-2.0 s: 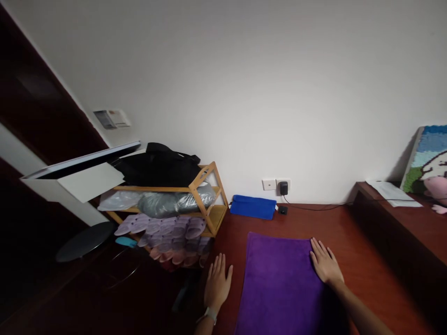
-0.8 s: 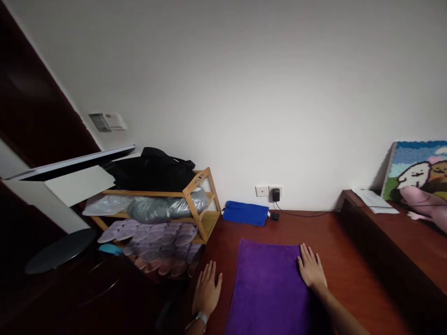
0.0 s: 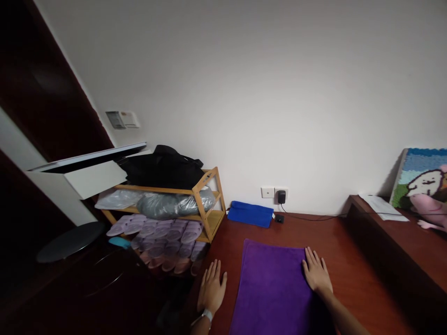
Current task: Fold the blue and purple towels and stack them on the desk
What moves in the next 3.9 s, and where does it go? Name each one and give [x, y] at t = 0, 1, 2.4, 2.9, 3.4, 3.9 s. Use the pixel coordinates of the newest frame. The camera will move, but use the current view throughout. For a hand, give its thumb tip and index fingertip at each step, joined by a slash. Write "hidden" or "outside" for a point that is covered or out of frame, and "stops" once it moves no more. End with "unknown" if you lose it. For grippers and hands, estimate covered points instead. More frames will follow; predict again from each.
left hand: [224, 273]/[220, 261] [223, 272]/[220, 261] [288, 261]/[287, 248] [253, 248]/[251, 238] [295, 263]/[292, 249] [225, 286]/[221, 271]

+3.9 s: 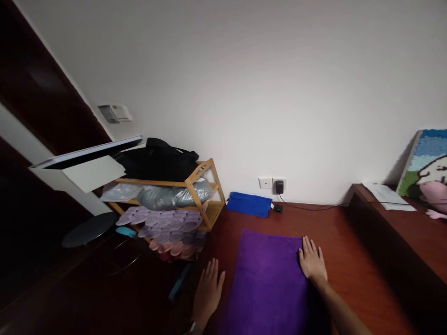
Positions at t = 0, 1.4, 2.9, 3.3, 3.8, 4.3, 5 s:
purple towel: [271, 281] [276, 292] [272, 289] [274, 291] [274, 291] [273, 294] [275, 284]
left hand: [222, 272]/[218, 258] [276, 279]/[274, 261] [302, 315]/[302, 290] [238, 305]/[234, 282] [235, 305]/[232, 282] [229, 298]/[229, 280] [211, 269]/[210, 256]
right hand: [301, 251]/[304, 239] [304, 282]/[309, 266] [311, 317]/[314, 293] [310, 316]/[314, 292] outside/[316, 314] outside/[315, 312] [265, 281]/[270, 264]

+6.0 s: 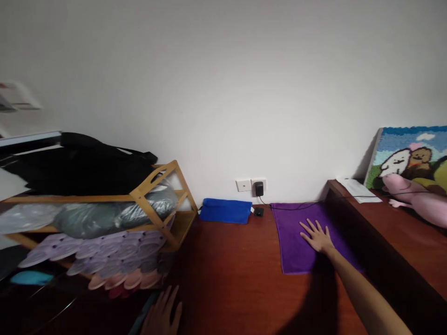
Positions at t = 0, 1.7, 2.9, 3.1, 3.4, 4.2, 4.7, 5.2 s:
blue towel: [226, 212] hidden [255, 326] outside outside outside outside outside
left hand: [176, 307]/[178, 288] [173, 313]/[175, 293] [178, 313]/[178, 292] [175, 316]/[181, 297] outside outside outside outside

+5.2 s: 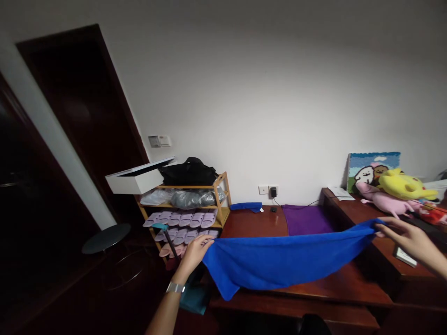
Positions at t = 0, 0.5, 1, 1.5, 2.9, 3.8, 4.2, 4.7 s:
blue towel: [286, 260] [281, 218] [274, 260] [270, 260] [275, 260] [271, 260] [272, 263] [272, 259]
left hand: [213, 239]/[215, 239] [207, 211]/[209, 209] [218, 281]/[224, 275] [214, 280]/[220, 273] [231, 237]/[230, 231] [231, 237]/[229, 230] [231, 236]/[230, 229] [237, 239]/[236, 232]

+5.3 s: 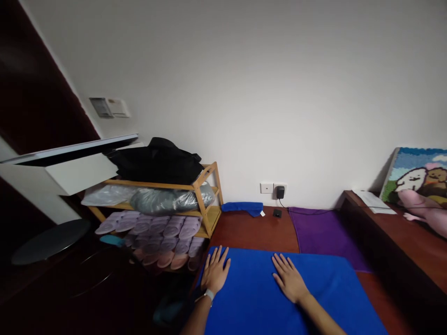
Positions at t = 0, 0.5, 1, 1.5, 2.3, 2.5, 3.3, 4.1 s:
blue towel: [279, 294] [280, 295] [284, 299] [281, 304] [279, 301] stops
right hand: [274, 274]/[272, 257] [332, 268]/[331, 254] [283, 270]/[281, 252] [340, 271]/[339, 257] [312, 269]/[311, 254] [338, 267]/[335, 254] [348, 299]/[348, 281] [360, 282]/[356, 269]

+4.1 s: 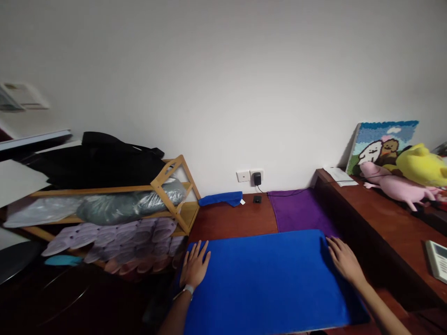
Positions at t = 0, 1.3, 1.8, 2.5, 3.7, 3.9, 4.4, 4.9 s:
blue towel: [264, 281] [263, 280] [256, 286] [210, 310] outside outside outside [245, 296]
right hand: [328, 250]/[326, 240] [323, 237]/[317, 231] [303, 227]/[299, 223] [188, 257]/[184, 257] [272, 251]/[272, 240] [306, 257]/[298, 243] [332, 221]/[325, 210] [240, 283]/[235, 274]

